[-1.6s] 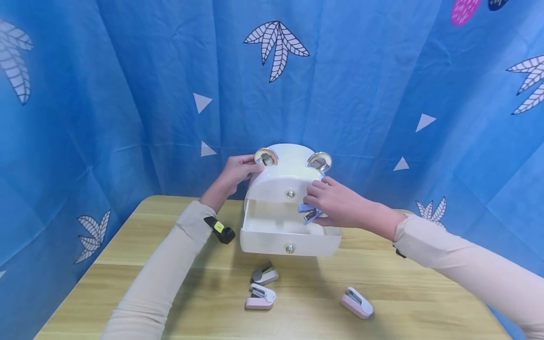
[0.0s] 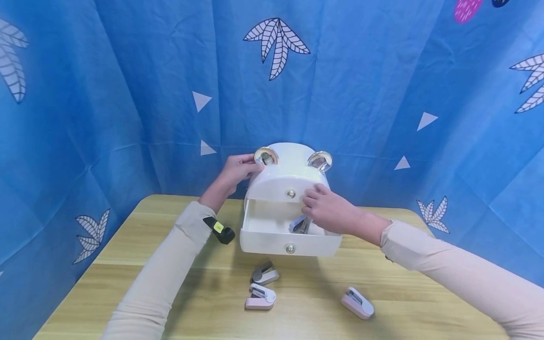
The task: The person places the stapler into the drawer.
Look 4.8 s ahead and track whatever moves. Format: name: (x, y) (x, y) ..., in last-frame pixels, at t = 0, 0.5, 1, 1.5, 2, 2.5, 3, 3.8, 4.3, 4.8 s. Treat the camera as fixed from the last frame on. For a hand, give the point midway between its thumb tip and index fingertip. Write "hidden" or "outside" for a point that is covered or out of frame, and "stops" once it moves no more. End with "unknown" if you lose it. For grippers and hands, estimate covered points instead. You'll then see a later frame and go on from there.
pink and white mini stapler: (260, 298) (260, 298) (260, 298) (260, 298) (260, 298) (256, 299) (258, 302) (262, 307) (264, 299) (271, 255)
right hand: (307, 215) (303, 216) (293, 222) (267, 259) (253, 291) (254, 301) (254, 303) (261, 307) (266, 297) (271, 256)

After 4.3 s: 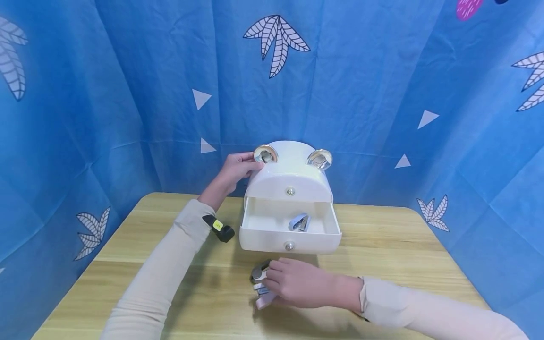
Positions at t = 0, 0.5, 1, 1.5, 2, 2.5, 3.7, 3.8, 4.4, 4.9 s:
pink and white mini stapler: (264, 296) (271, 254) (278, 219) (272, 215) (263, 217) (261, 221) (266, 221) (267, 221) stops
right hand: (266, 294) (271, 254) (277, 217) (271, 213) (263, 216) (271, 221) (274, 218) (271, 215) (271, 211) (283, 220)

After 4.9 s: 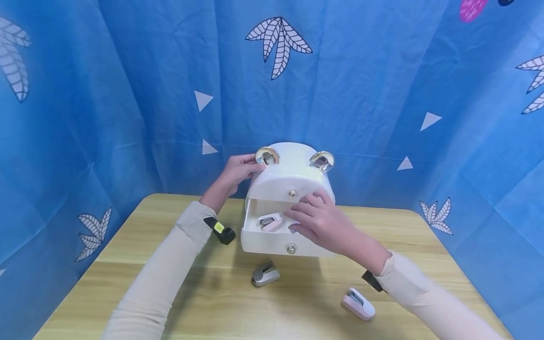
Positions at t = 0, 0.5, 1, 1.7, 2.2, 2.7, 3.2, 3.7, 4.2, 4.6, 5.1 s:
white rectangular drawer: (291, 236) (291, 236) (291, 236) (291, 236) (291, 224) (290, 211) stops
right hand: (284, 222) (287, 251) (287, 270) (283, 253) (284, 237) (283, 221) (283, 220) (289, 232) (282, 236) stops

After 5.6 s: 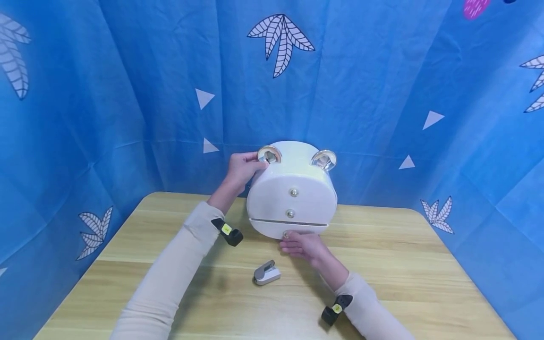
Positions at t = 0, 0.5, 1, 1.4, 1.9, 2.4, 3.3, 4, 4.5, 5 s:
gray and white mini stapler: (267, 273) (267, 273) (267, 273) (267, 273) (267, 273) (262, 277) (261, 285) (262, 291) (269, 273) (298, 229)
white curved drawer: (288, 230) (289, 234) (288, 239) stops
right hand: (282, 236) (283, 245) (281, 255) (282, 262) (280, 277) (260, 277) (259, 283) (261, 293) (265, 274) (294, 232)

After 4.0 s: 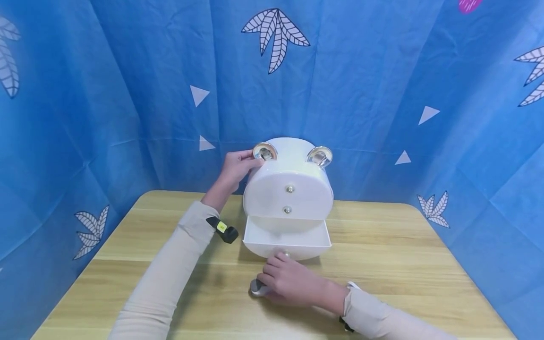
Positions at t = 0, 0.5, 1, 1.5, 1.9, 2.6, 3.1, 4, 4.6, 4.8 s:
gray and white mini stapler: (259, 287) (266, 269) (294, 226) (305, 227) (310, 232) (310, 233) (311, 236) (279, 238) stops
right hand: (258, 290) (262, 271) (290, 229) (301, 229) (307, 232) (307, 236) (307, 237) (309, 234) (331, 264) (336, 277)

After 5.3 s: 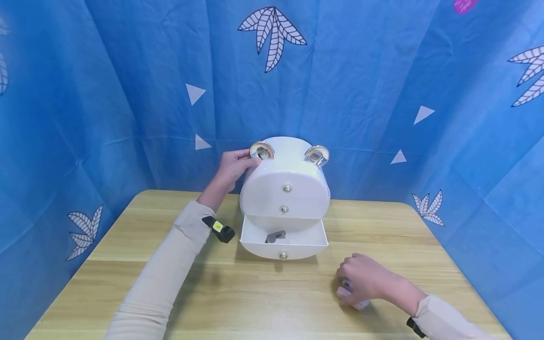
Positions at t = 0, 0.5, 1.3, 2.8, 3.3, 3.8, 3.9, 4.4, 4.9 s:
pink and white mini stapler: (352, 295) (343, 280) (345, 257) (322, 227) (321, 230) (318, 231) (317, 232) (315, 232) (299, 239)
right hand: (339, 294) (339, 283) (340, 260) (321, 230) (324, 232) (321, 230) stops

